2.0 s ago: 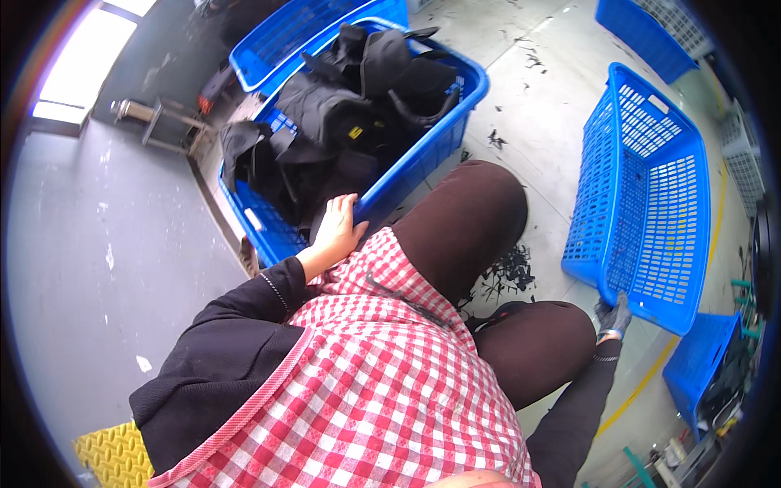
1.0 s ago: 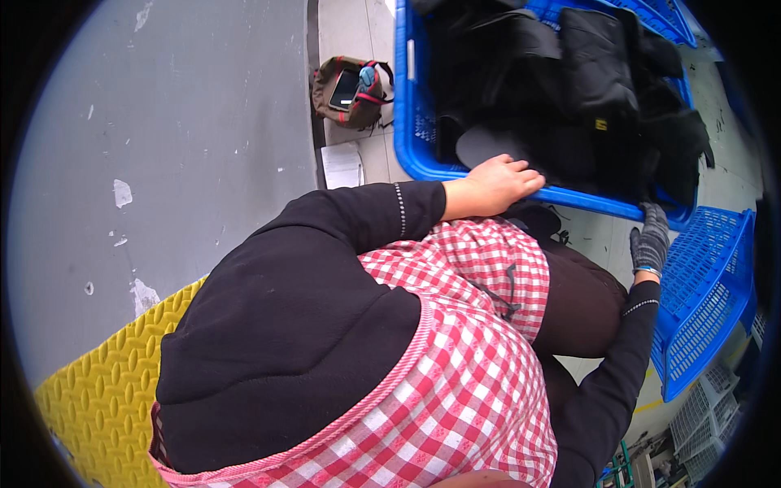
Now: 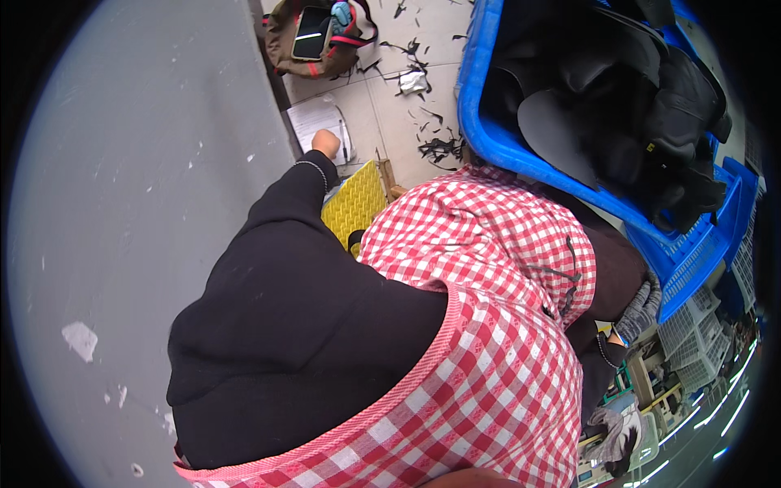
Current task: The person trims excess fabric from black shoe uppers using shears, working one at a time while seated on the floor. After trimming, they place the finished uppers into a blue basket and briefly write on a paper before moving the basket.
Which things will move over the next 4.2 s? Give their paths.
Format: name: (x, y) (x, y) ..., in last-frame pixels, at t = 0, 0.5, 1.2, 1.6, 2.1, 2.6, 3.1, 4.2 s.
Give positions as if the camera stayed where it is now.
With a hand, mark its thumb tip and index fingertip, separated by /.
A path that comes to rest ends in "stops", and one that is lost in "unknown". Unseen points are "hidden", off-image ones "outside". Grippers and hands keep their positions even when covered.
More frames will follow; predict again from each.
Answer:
white lined notebook: (320, 128) (326, 151) (356, 171) (591, 260) (678, 386) (595, 414) (611, 399) (627, 400)
ballpoint pen: (343, 140) hidden hidden (348, 35) (691, 360) (625, 404) (620, 387) (596, 396)
left hand: (334, 139)/(335, 142) (300, 116)/(299, 116) (300, 132)/(298, 125) (295, 44)/(289, 36) (689, 354)/(693, 337) (621, 417)/(623, 405) (627, 351)/(626, 334) (597, 349)/(597, 336)
right hand: (649, 283)/(652, 275) (650, 289)/(652, 279) (641, 290)/(641, 280) (635, 289)/(639, 280) (650, 413)/(670, 398) (622, 439)/(627, 437) (619, 428)/(620, 428) (610, 414)/(611, 407)

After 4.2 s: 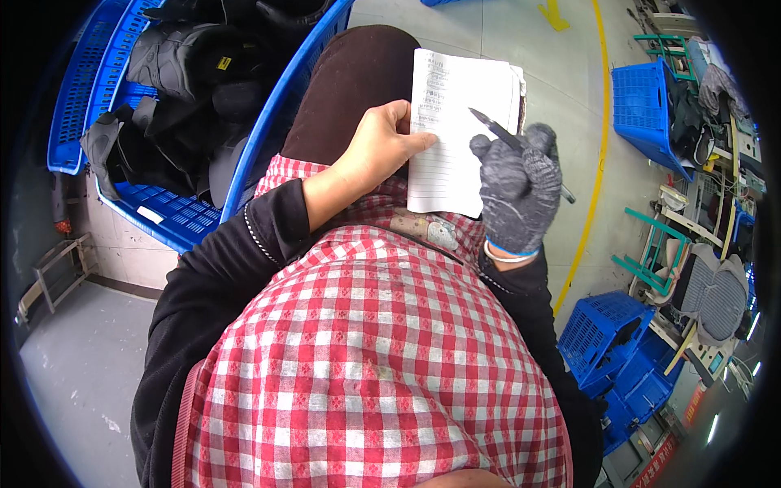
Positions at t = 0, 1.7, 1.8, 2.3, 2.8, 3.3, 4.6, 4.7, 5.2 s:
white lined notebook: (461, 132) (458, 120) (459, 121) (458, 121) (457, 122) (460, 119) (228, 294) (257, 290) (277, 263)
ballpoint pen: (520, 151) (482, 148) (482, 148) (479, 147) (480, 149) (504, 142) hidden hidden (288, 270)
left hand: (434, 139)/(426, 131) (423, 132)/(427, 122) (423, 133)/(426, 122) (423, 133)/(423, 125) (424, 132)/(422, 127) (429, 135)/(429, 127) (226, 302)/(229, 301) (252, 301)/(254, 305) (278, 265)/(286, 271)
right hand: (531, 149)/(526, 140) (437, 124)/(451, 126) (437, 123)/(452, 125) (437, 122)/(451, 125) (436, 123)/(450, 125) (468, 118)/(479, 117) (200, 168)/(160, 155) (214, 170)/(181, 157) (250, 217)/(216, 193)

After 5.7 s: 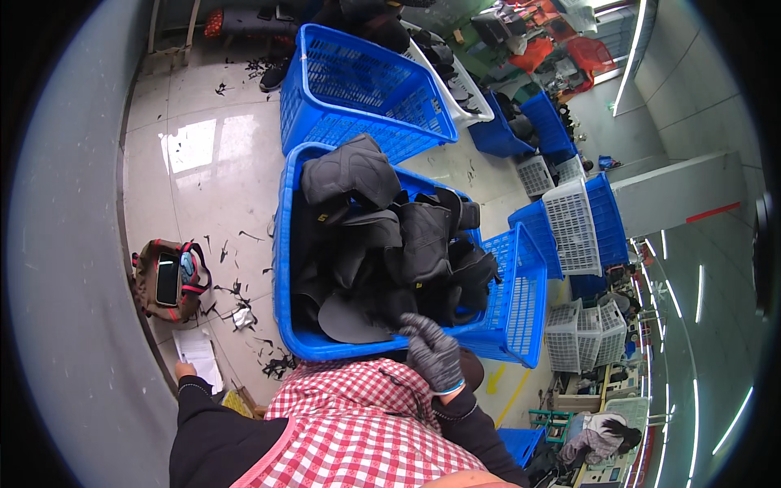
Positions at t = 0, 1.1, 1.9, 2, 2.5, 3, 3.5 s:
blue basket of black shoe uppers: (381, 254) (381, 254) (377, 257) (376, 259) (368, 260) (348, 267) (412, 260)
ballpoint pen: (184, 360) (199, 368) (199, 368) (199, 368) hidden hidden hidden
left hand: (188, 360)/(182, 360) (179, 321)/(174, 325) (262, 274)/(247, 261) (259, 281)/(245, 265) (253, 295)/(238, 277) (239, 303)/(217, 292) (409, 424)/(385, 417)
right hand: (412, 339)/(408, 321) (468, 345)/(469, 336) (470, 427)/(473, 422) (469, 427)/(471, 421) (465, 424)/(459, 420) (456, 419)/(448, 417) (458, 452)/(450, 451)

